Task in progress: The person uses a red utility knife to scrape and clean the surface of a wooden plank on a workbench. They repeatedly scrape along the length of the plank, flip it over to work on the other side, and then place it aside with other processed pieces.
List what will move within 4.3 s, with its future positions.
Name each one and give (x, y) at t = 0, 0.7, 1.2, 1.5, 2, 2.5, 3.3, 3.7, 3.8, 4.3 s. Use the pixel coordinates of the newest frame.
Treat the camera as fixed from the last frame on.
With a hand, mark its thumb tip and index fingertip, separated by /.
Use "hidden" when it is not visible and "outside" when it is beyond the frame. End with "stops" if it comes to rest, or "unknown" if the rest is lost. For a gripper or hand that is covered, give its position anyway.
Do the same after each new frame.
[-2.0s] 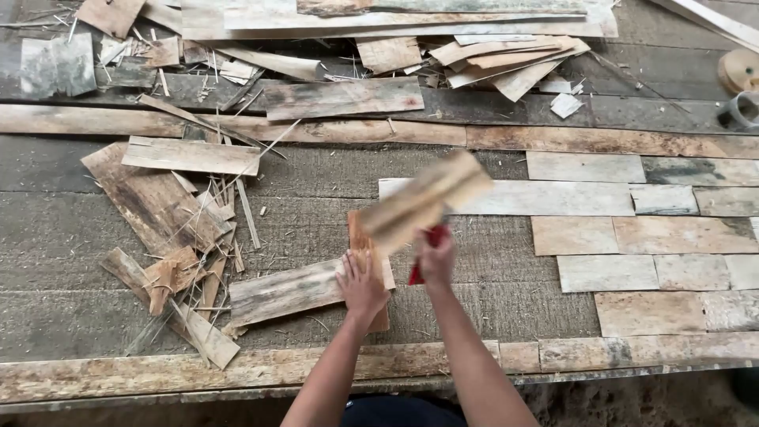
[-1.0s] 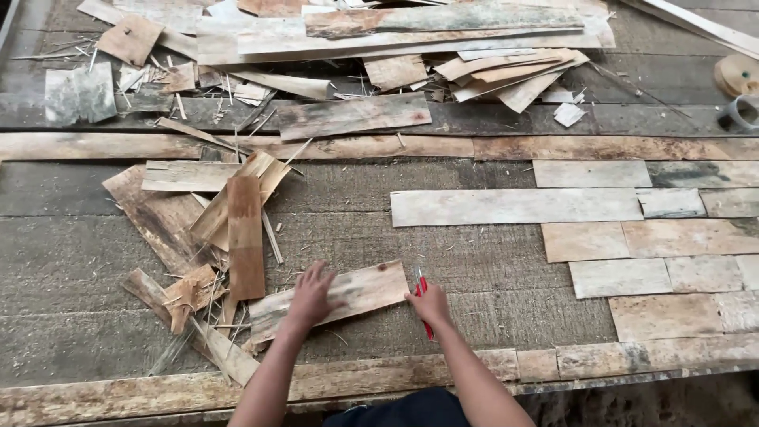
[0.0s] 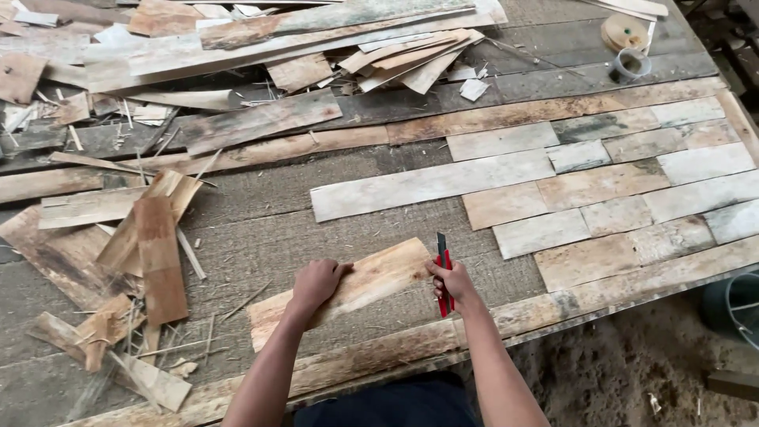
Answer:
red utility knife: (445, 275) (499, 256) (479, 262) (480, 260) (499, 260) (519, 281) (536, 302) (559, 295) (560, 286) (563, 277)
gray-streaked thin plank with a knot: (344, 291) (397, 250) (395, 251) (396, 249) (416, 259) (436, 281) (449, 293) (474, 293) (476, 289) (482, 281)
left hand: (350, 266)/(339, 280) (402, 276)/(393, 253) (387, 273)/(387, 257) (391, 274)/(394, 241) (415, 287)/(409, 247) (433, 302)/(423, 265) (416, 324)/(401, 279) (445, 320)/(429, 279) (452, 322)/(433, 280) (456, 315)/(443, 268)
right hand: (425, 263)/(431, 266) (483, 246)/(484, 245) (464, 259)/(464, 257) (466, 259)/(467, 257) (484, 258)/(485, 256) (501, 282)/(504, 277) (519, 299)/(522, 294) (542, 289)/(544, 285) (544, 286)/(546, 281) (547, 274)/(548, 273)

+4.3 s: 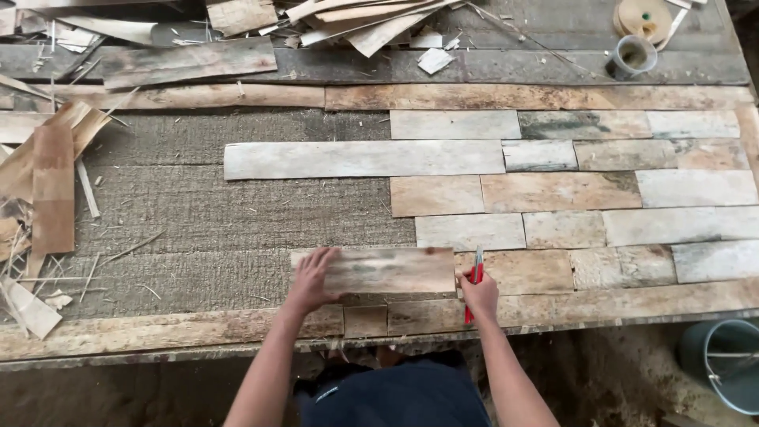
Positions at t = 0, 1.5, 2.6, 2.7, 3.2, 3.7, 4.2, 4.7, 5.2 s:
red utility knife: (474, 283) (430, 244) (406, 253) (411, 251) (438, 247) (437, 243) (435, 243) (421, 247) (418, 247)
gray-streaked thin plank with a knot: (374, 270) (328, 230) (291, 229) (296, 227) (336, 238) stops
left hand: (341, 300)/(339, 249) (300, 265)/(298, 213) (299, 255)/(304, 211) (306, 253)/(308, 211) (344, 264)/(344, 221) (347, 263)/(347, 220) (348, 263)/(348, 221) (334, 265)/(336, 227) (332, 262)/(339, 228)
right hand: (457, 277)/(461, 276) (417, 236)/(418, 236) (392, 244)/(391, 244) (396, 242)/(396, 243) (427, 237)/(427, 237) (425, 240)/(424, 237) (421, 245)/(420, 241) (410, 251)/(415, 241) (412, 252)/(417, 236)

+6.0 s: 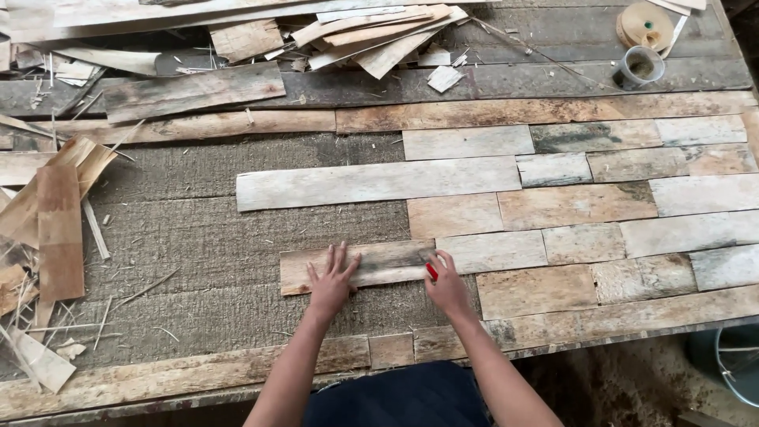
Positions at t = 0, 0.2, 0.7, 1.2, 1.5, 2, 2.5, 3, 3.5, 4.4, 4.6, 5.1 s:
red utility knife: (432, 273) (424, 275) (404, 246) (431, 231) (452, 251) (422, 280) (419, 280) (392, 264) (347, 271) (282, 260) (264, 245) (226, 206)
gray-streaked thin plank with a knot: (358, 266) (358, 266) (357, 265) (358, 264) (359, 265) (359, 265) (359, 265) (353, 265) (315, 281) (231, 249) (220, 258) (218, 259)
left hand: (354, 292)/(360, 257) (354, 293)/(360, 258) (353, 292)/(359, 256) (354, 291)/(359, 255) (356, 295)/(357, 256) (360, 298)/(364, 278) (355, 310)/(357, 287) (323, 312)/(323, 298) (302, 296)/(308, 289) (219, 248)/(207, 238) (210, 260)/(187, 255) (222, 248)/(212, 223)
right hand: (425, 279)/(426, 257) (419, 281)/(418, 257) (401, 254)/(397, 237) (419, 239)/(420, 226) (440, 261)/(444, 245) (417, 286)/(414, 265) (415, 288)/(409, 266) (394, 287)/(383, 242) (353, 289)/(330, 252) (261, 268)/(265, 263) (252, 262)/(258, 260) (222, 215)/(236, 219)

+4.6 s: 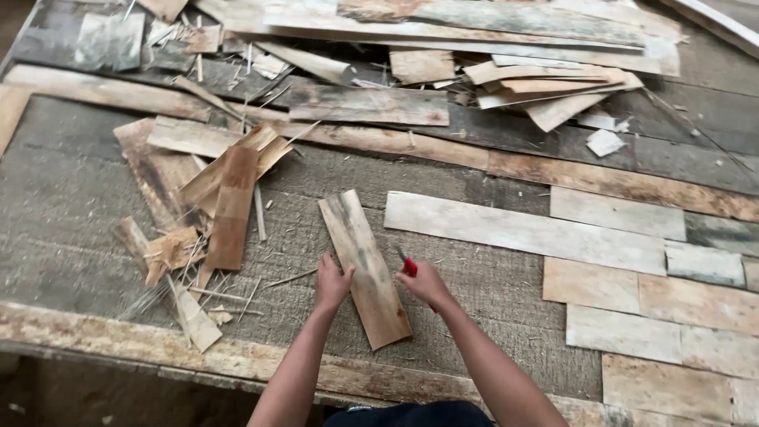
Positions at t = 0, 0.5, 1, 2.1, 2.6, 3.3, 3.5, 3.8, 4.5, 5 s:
red utility knife: (410, 268) (379, 220) (371, 228) (382, 270) (384, 271) (391, 288) (394, 293) (398, 307) (410, 326) (434, 368)
left hand: (354, 268)/(330, 256) (369, 260)/(364, 233) (370, 260)/(363, 232) (369, 261)/(364, 234) (375, 280)/(369, 248) (381, 294)/(374, 263) (382, 293)/(373, 261) (384, 293)/(381, 273) (390, 304)/(381, 273) (392, 305)/(383, 275)
right hand: (398, 282)/(399, 280) (376, 229)/(383, 234) (361, 233)/(370, 249) (377, 285)/(383, 290) (378, 289)/(384, 291) (388, 308)/(392, 311) (391, 314)/(396, 318) (392, 327)/(400, 330) (408, 348)/(413, 351) (425, 378)/(428, 383)

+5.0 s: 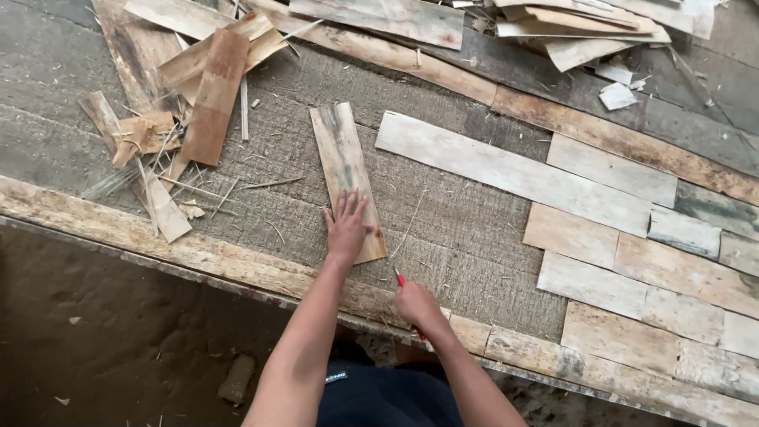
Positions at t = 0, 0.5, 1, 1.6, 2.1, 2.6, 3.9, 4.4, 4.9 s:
red utility knife: (406, 293) (403, 245) (387, 211) (381, 227) (389, 258) (408, 304) (388, 281) (404, 227) (366, 175)
gray-streaked thin plank with a knot: (347, 183) (350, 187) (349, 186) (346, 185) (348, 186) (347, 187) (342, 183) (335, 198) (333, 195)
left hand: (373, 231)/(368, 199) (338, 218)/(336, 206) (372, 233)/(370, 201) (372, 233)/(370, 201) (373, 230)/(370, 199) (373, 227)/(356, 198) (343, 171)/(338, 166) (337, 191)/(311, 173) (345, 205)/(333, 152)
right hand: (395, 299)/(397, 307) (389, 254)/(393, 256) (379, 223)/(383, 237) (373, 243)/(380, 252) (385, 272)/(389, 277) (400, 301)/(399, 318) (366, 271)/(367, 267) (390, 220)/(390, 219) (354, 170)/(357, 184)

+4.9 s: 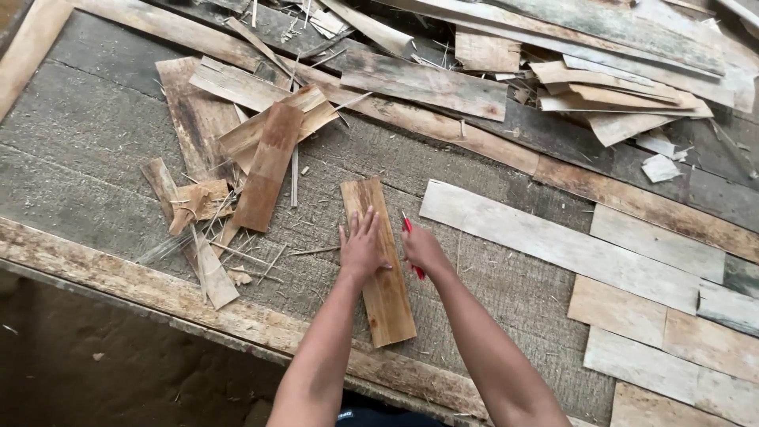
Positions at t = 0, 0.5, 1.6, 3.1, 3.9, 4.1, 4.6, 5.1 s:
red utility knife: (412, 242) (390, 213) (404, 269) (402, 272) (409, 290) (408, 290) (412, 307) (423, 338)
left hand: (390, 271)/(379, 217) (390, 270)/(378, 216) (389, 263)/(385, 227) (389, 264)/(383, 236) (394, 277)/(389, 249) (400, 290)/(392, 258) stops
right hand: (401, 238)/(402, 250) (384, 223)/(389, 231) (401, 287)/(405, 301) (398, 292)/(404, 293) (405, 312)/(411, 314) (402, 309)/(408, 312) (412, 325)/(414, 326) (424, 359)/(425, 363)

